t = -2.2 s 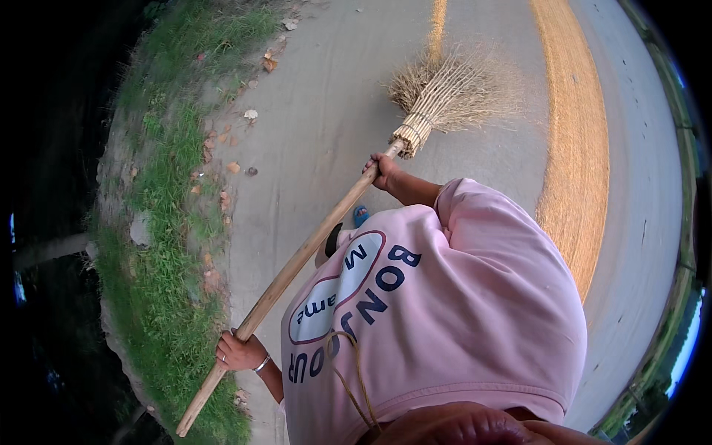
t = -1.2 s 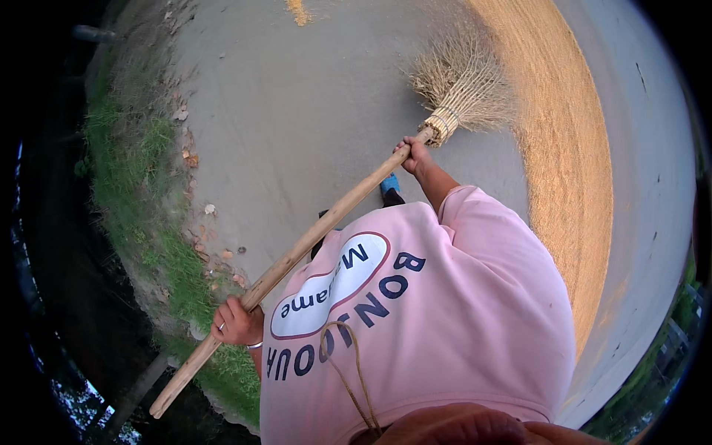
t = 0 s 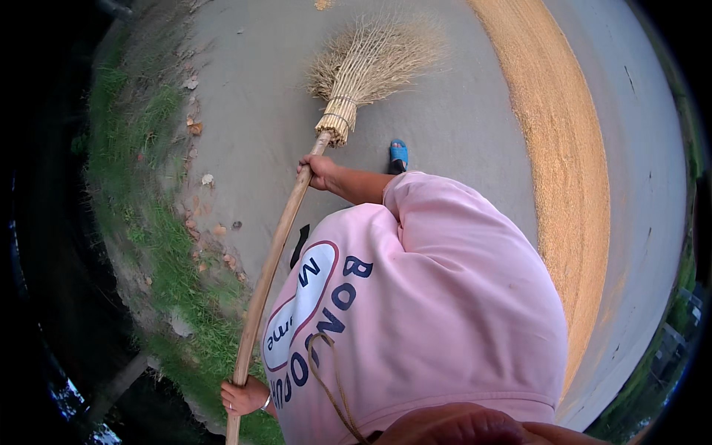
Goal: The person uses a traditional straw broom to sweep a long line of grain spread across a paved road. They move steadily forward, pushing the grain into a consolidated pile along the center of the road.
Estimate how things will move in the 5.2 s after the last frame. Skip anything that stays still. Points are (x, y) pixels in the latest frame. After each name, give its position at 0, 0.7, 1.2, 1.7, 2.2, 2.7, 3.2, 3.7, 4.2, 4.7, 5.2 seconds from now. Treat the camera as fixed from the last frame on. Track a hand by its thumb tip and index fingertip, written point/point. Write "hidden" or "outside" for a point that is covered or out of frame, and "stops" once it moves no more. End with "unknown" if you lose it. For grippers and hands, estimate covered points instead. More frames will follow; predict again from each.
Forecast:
straw broom with wooden handle: (322, 144) (483, 121) (466, 92) (323, 38) (251, 45) outside outside outside outside outside outside
left hand: (228, 377)/(229, 383) (260, 171)/(259, 165) (243, 155)/(242, 149) (214, 244)/(212, 245) (202, 260)/(206, 262) (199, 40)/(199, 41) (250, 1)/outside (200, 67)/(197, 63) (174, 131)/(170, 127) outside outside
right hand: (304, 160)/(305, 161) (461, 132)/(461, 133) (456, 110)/(454, 113) (325, 64)/(326, 66) (251, 82)/(252, 83) (354, 14)/(354, 15) (424, 8)/(424, 9) outside (248, 25)/(249, 26) outside outside

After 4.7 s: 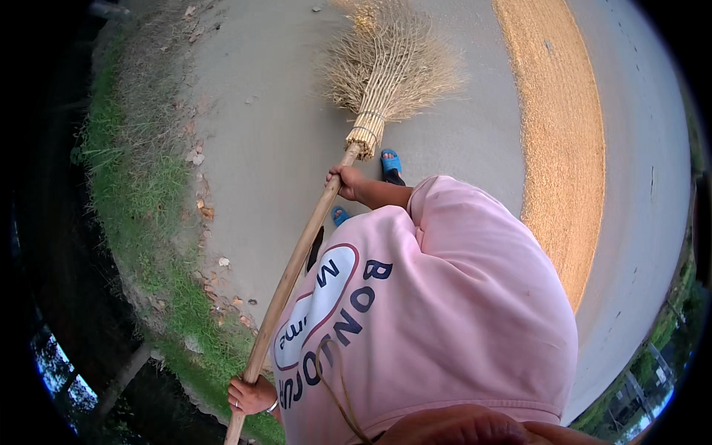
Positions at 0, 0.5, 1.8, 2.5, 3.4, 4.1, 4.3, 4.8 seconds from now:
straw broom with wooden handle: (350, 156) (488, 127) (255, 91) (358, 17) (396, 11) (228, 24) (225, 13) outside
left hand: (238, 376)/(240, 381) (253, 204)/(253, 204) (233, 346)/(231, 348) (157, 177)/(152, 174) (177, 101)/(175, 98) (150, 242)/(149, 241) (126, 220)/(126, 223) (153, 3)/(143, 13)
right hand: (332, 171)/(332, 172) (459, 131)/(459, 133) (257, 117)/(260, 118) (344, 47)/(344, 48) (401, 42)/(402, 44) (231, 53)/(232, 53) (226, 47)/(227, 47) outside

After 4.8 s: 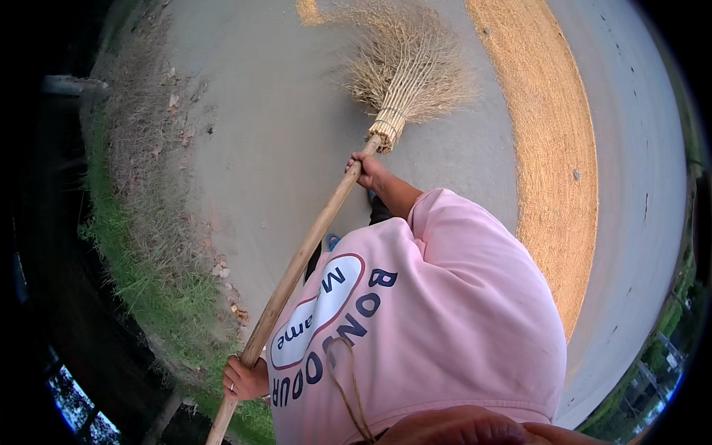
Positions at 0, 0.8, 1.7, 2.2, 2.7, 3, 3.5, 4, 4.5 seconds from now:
straw broom with wooden handle: (370, 147) (452, 175) (237, 142) (302, 67) outside outside outside outside (463, 22)
left hand: (238, 352)/(235, 360) (227, 249)/(226, 248) (228, 370)/(228, 371) (189, 305)/(191, 312) (242, 84)/(239, 80) (250, 49)/(248, 45) (238, 76)/(232, 77) (245, 74)/(247, 70) (327, 17)/(331, 12)
right hand: (353, 154)/(353, 157) (436, 172)/(436, 175) (245, 156)/(247, 158) (295, 97)/(296, 99) (394, 20)/(395, 21) (398, 16)/(398, 17) (341, 5)/(341, 6) (320, 20)/(320, 24) (442, 39)/(442, 41)

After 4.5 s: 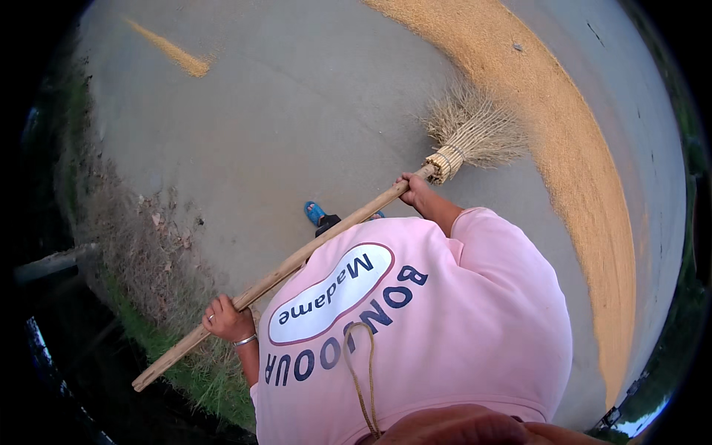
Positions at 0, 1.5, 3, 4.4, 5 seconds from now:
straw broom with wooden handle: (424, 172) (274, 31) (213, 41) (151, 108) (177, 55)
left hand: (230, 303)/(230, 302) (170, 186)/(165, 181) (132, 155)/(131, 151) (155, 217)/(153, 215) (116, 138)/(113, 142)

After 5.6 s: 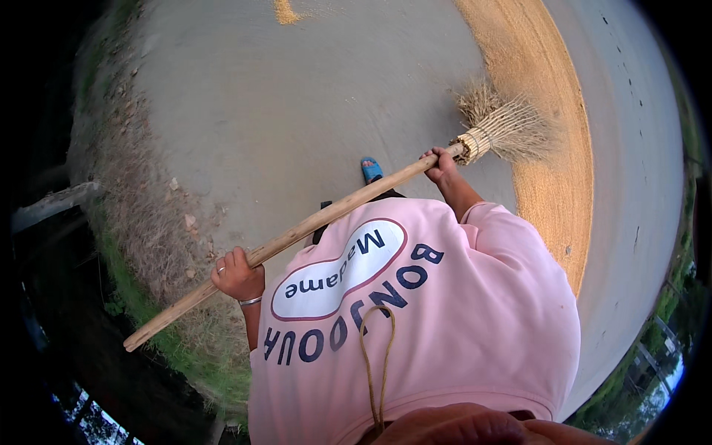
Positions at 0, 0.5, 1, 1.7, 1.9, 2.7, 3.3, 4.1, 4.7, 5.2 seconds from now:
straw broom with wooden handle: (452, 151) (369, 215) (271, 292) (251, 382) (236, 394) (160, 364) (141, 340) (163, 340) (201, 388) (221, 418)
left hand: (245, 257)/(243, 259) (231, 340)/(226, 339) (254, 425)/(253, 427) (203, 388)/(201, 388) (193, 387)/(192, 387) (165, 391)/(165, 392) (139, 372)/(140, 374) (133, 334)/(132, 335) (174, 396)/(173, 397) (217, 443)/(218, 444)
right hand: (434, 149)/(433, 150) (355, 204)/(355, 207) (265, 292)/(266, 292) (262, 361)/(262, 361) (247, 377)/(247, 378) (164, 354)/(165, 354) (147, 331)/(147, 331) (178, 327)/(179, 327) (206, 375)/(207, 376) (218, 407)/(218, 407)

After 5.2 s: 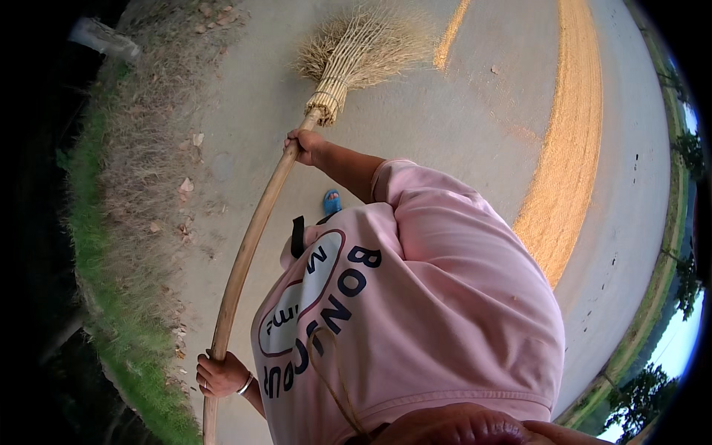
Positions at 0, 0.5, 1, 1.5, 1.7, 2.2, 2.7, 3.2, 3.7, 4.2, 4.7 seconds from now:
straw broom with wooden handle: (310, 121) (506, 135) (646, 197) (671, 169) (665, 128) (639, 46) (641, 62) (662, 112) (665, 95) hidden hidden
left hand: (203, 352)/(208, 360) (376, 235)/(375, 252) (650, 173)/(653, 173) (660, 95)/(662, 95) (650, 77)/(653, 77) unknown
right hand: (289, 135)/(290, 136) (467, 134)/(465, 135) (618, 191)/(618, 192) (644, 167)/(644, 167) (639, 125)/(639, 126) (608, 40)/(606, 40) (617, 56)/(616, 57) (643, 112)/(643, 112) (647, 99)/(647, 99) (610, 13)/(610, 14) unknown

